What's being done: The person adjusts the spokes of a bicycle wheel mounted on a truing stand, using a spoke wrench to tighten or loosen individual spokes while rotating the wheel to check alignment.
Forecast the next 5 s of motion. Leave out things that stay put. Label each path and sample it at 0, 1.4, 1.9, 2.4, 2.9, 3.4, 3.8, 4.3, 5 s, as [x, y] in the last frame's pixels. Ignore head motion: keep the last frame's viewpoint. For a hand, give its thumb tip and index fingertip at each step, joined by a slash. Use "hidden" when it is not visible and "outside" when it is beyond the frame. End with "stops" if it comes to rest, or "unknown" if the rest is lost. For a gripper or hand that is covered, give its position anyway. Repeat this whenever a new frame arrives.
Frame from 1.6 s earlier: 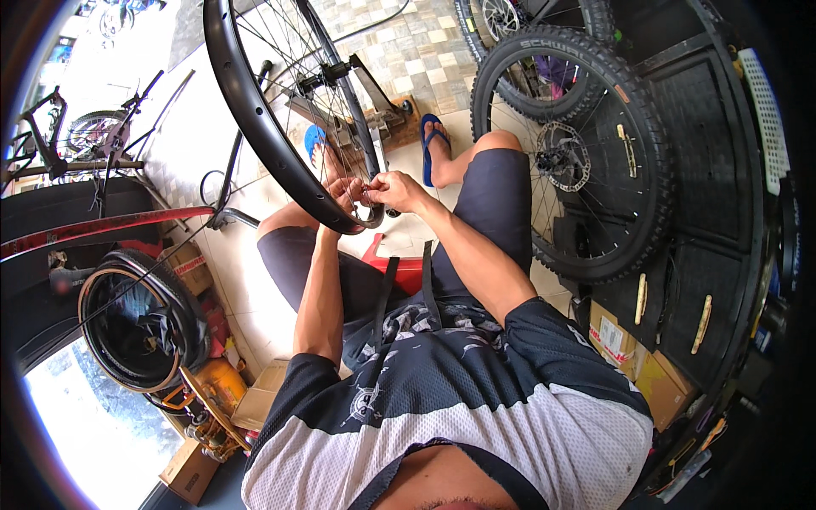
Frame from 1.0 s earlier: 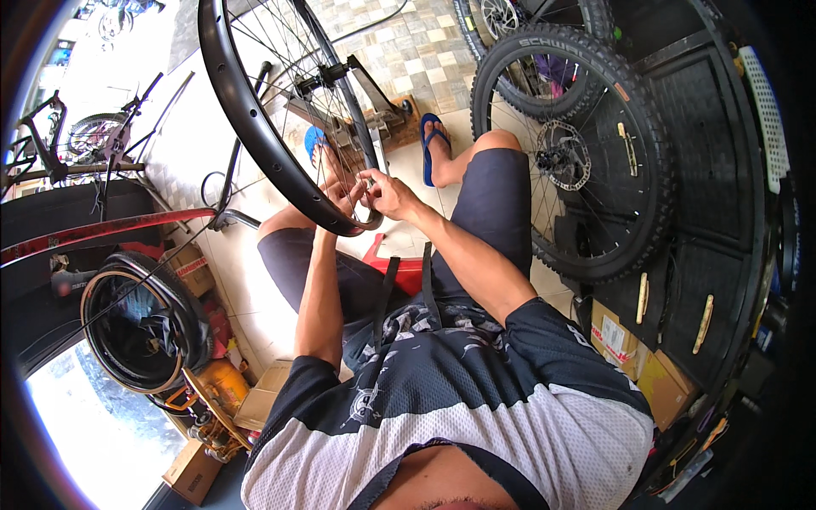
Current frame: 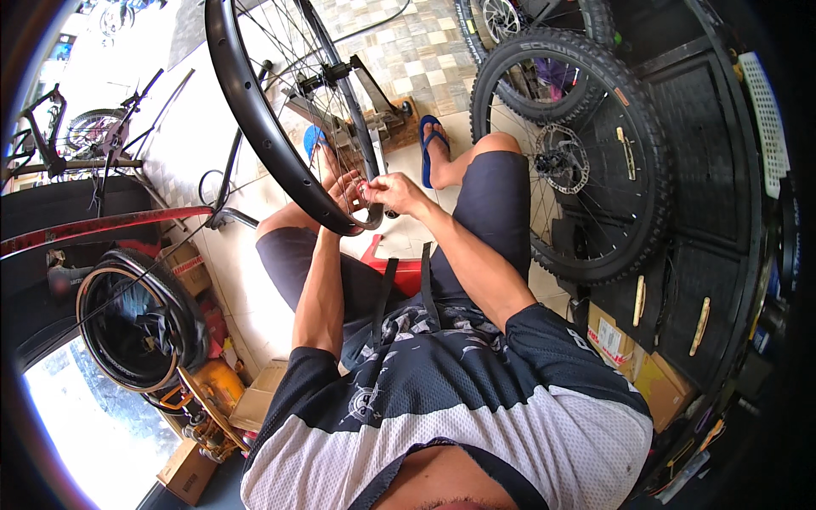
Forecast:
black bicycle wheel without tire: [300, 92] [297, 91] [299, 91] [301, 98] [337, 100] [353, 98] [350, 97] [341, 97] [301, 102]
red spoke wrench: [363, 190] [365, 190] [366, 194] [367, 191] [399, 152] [412, 148] [410, 155] stops
left hand: [356, 178]/[358, 172] [363, 186]/[353, 197] [365, 182]/[361, 194] [340, 165]/[347, 162] [358, 164]/[363, 158] [361, 162]/[362, 153] [356, 161]/[362, 154] [348, 165]/[357, 160] [277, 147]/[303, 153]
right hand: [364, 191]/[364, 192] [365, 200]/[359, 175] [363, 203]/[363, 165] [368, 194]/[364, 188] [399, 157]/[404, 153] [415, 153]/[421, 148] [414, 159]/[418, 154] stops

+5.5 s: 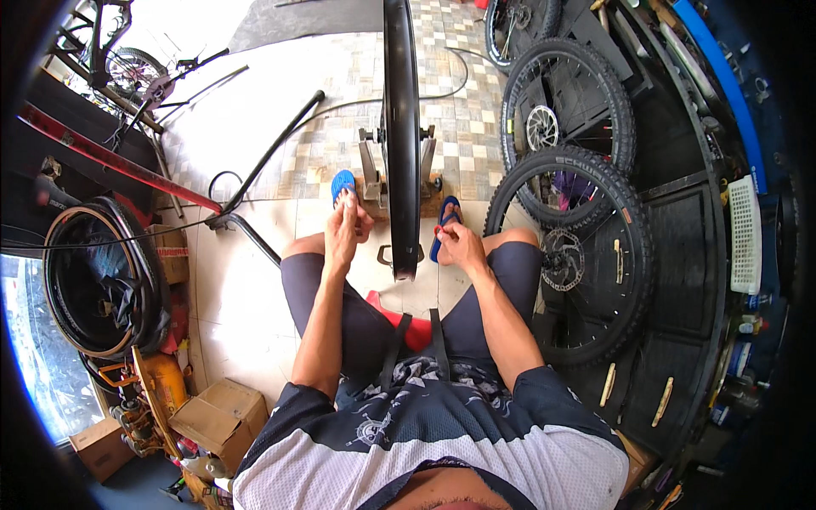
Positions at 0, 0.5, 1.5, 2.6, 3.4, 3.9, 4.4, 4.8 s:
left hand: [349, 199]/[362, 215] [356, 206]/[368, 223] [357, 209]/[369, 225] [357, 209]/[369, 225] [360, 209]/[372, 226] [362, 210]/[372, 228] [368, 261]/[369, 267] [384, 278]/[387, 284]

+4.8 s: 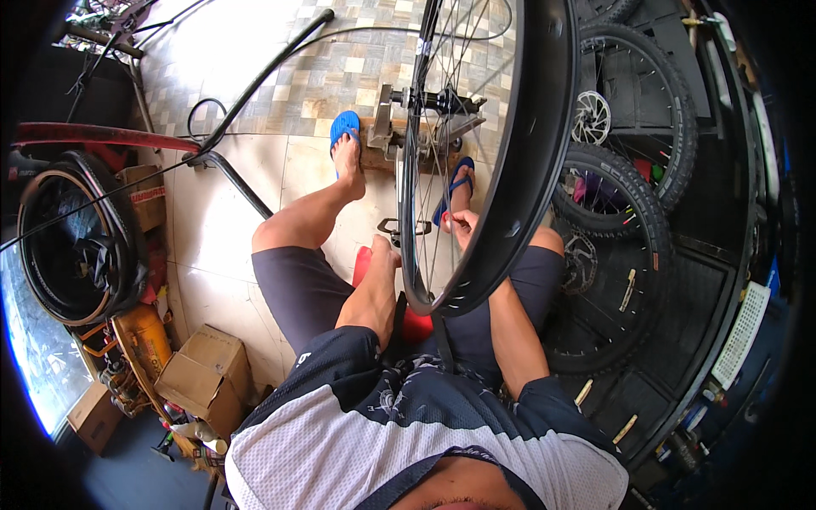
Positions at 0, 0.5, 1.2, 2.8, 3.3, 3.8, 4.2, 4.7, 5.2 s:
black bicycle wheel without tire: [478, 127] [478, 127] [478, 127] [438, 149] [444, 151] [450, 166] [440, 138] [438, 132] [438, 132]
left hand: [379, 235]/[381, 240] [381, 232]/[384, 237] [376, 232]/[383, 238] [388, 169]/[403, 168] [409, 180]/[408, 173] [398, 146]/[400, 146] [391, 168]/[394, 169] [397, 179]/[396, 175] [400, 183]/[395, 176]

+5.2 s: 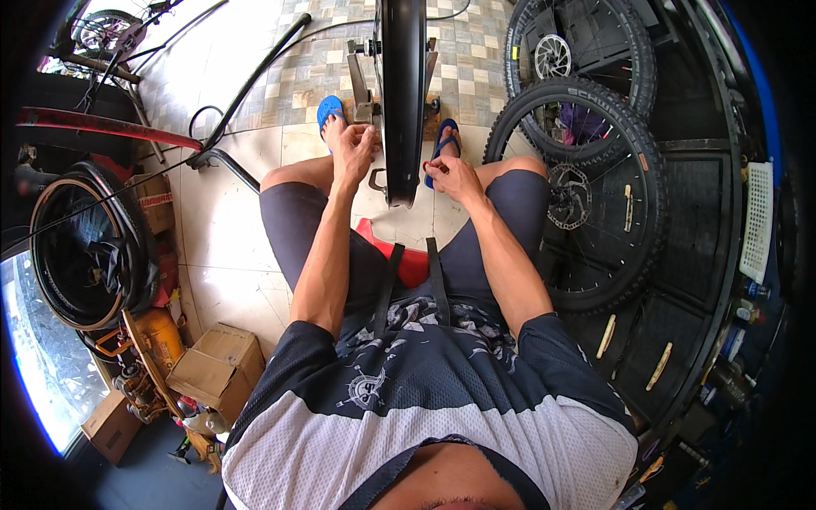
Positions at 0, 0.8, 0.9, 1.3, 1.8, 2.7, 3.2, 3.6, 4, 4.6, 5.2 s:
left hand: [376, 127]/[373, 125] [377, 131]/[373, 127] [378, 131]/[373, 128] [379, 109]/[381, 125] [349, 90]/[365, 106] [365, 123]/[370, 138] [369, 124]/[372, 134] [369, 126]/[371, 135] [368, 128]/[373, 139] [372, 127]/[377, 132] [371, 128]/[375, 132]

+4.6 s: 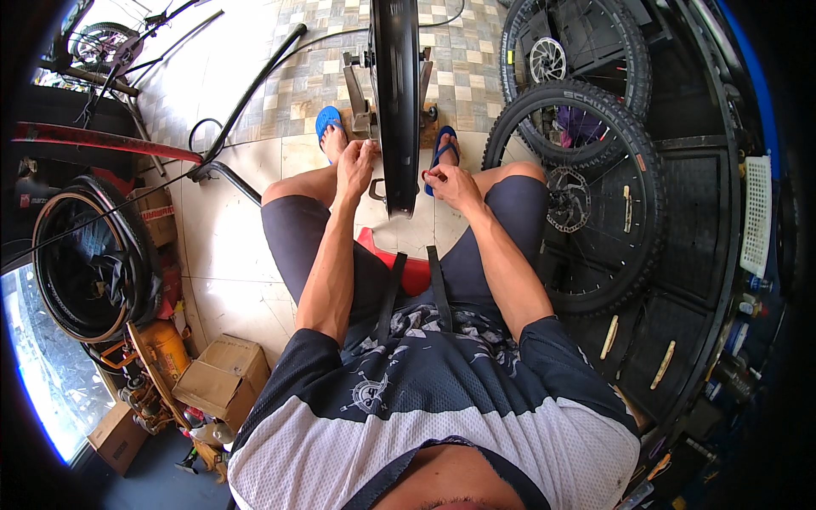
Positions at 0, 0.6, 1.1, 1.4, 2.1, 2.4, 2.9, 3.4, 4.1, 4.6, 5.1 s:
black bicycle wheel without tire: [396, 84] [396, 84] [394, 84] [384, 63] [377, 2] [298, 40] stops
red spoke wrench: [426, 175] [426, 175] [431, 159] [475, 182] [501, 209] [466, 154] hidden hidden hidden hidden hidden
metal truing stand with wooden base: [393, 124] [393, 124] [393, 124] [393, 124] [418, 126] [425, 121] [385, 119] stops
left hand: [370, 139]/[375, 143] [369, 139]/[373, 143] [380, 93]/[355, 67] [424, 67]/[386, 47] [405, 70]/[357, 51] [377, 98]/[363, 86] [390, 206]/[373, 196] [404, 198]/[386, 192] [398, 206]/[379, 201] [399, 208]/[376, 197] [398, 212]/[373, 199]
right hand: [426, 176]/[433, 176] [427, 176]/[433, 176] [436, 164]/[439, 163] [481, 189]/[483, 183] [507, 210]/[505, 200] [474, 148]/[466, 135] [403, 156]/[409, 160] [376, 158]/[369, 164] [374, 161]/[377, 163] [380, 160]/[385, 163] [371, 162]/[372, 164]

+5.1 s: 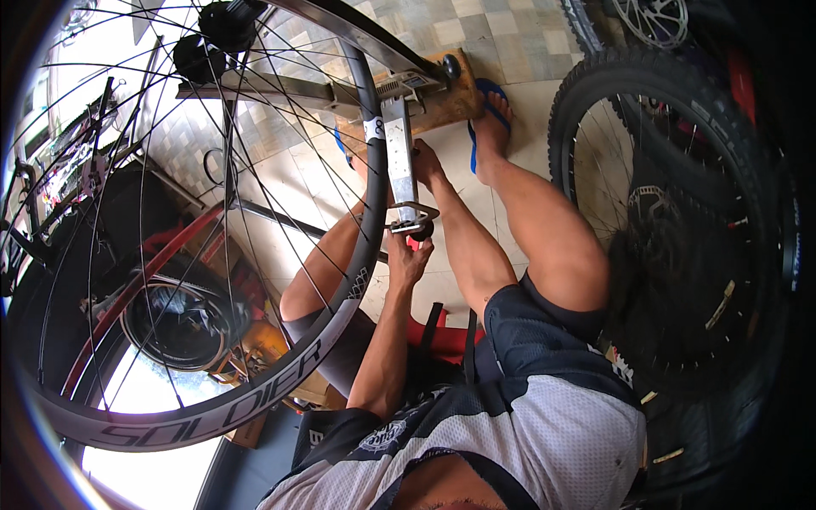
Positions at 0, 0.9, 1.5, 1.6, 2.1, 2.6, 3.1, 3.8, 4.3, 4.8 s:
black bicycle wheel without tire: [204, 166] [204, 166] [202, 137] [196, 119] [197, 99] [279, 113] [281, 93] [278, 102] [273, 107] [271, 93]
left hand: [437, 238]/[406, 222] [429, 237]/[409, 220] [375, 233]/[354, 214] [344, 219]/[328, 203] [293, 192]/[307, 165] [268, 216]/[285, 186] [140, 246]/[153, 200] [167, 238]/[200, 214] [246, 205]/[281, 189] [130, 263]/[161, 209]
right hand: [398, 153]/[402, 150] [400, 152]/[406, 152] [424, 153]/[448, 132] [425, 128]/[455, 110] [388, 179]/[400, 143] [420, 157]/[431, 134] [428, 166]/[435, 141] [426, 162]/[433, 139] [424, 164]/[431, 141] [423, 164]/[430, 146]

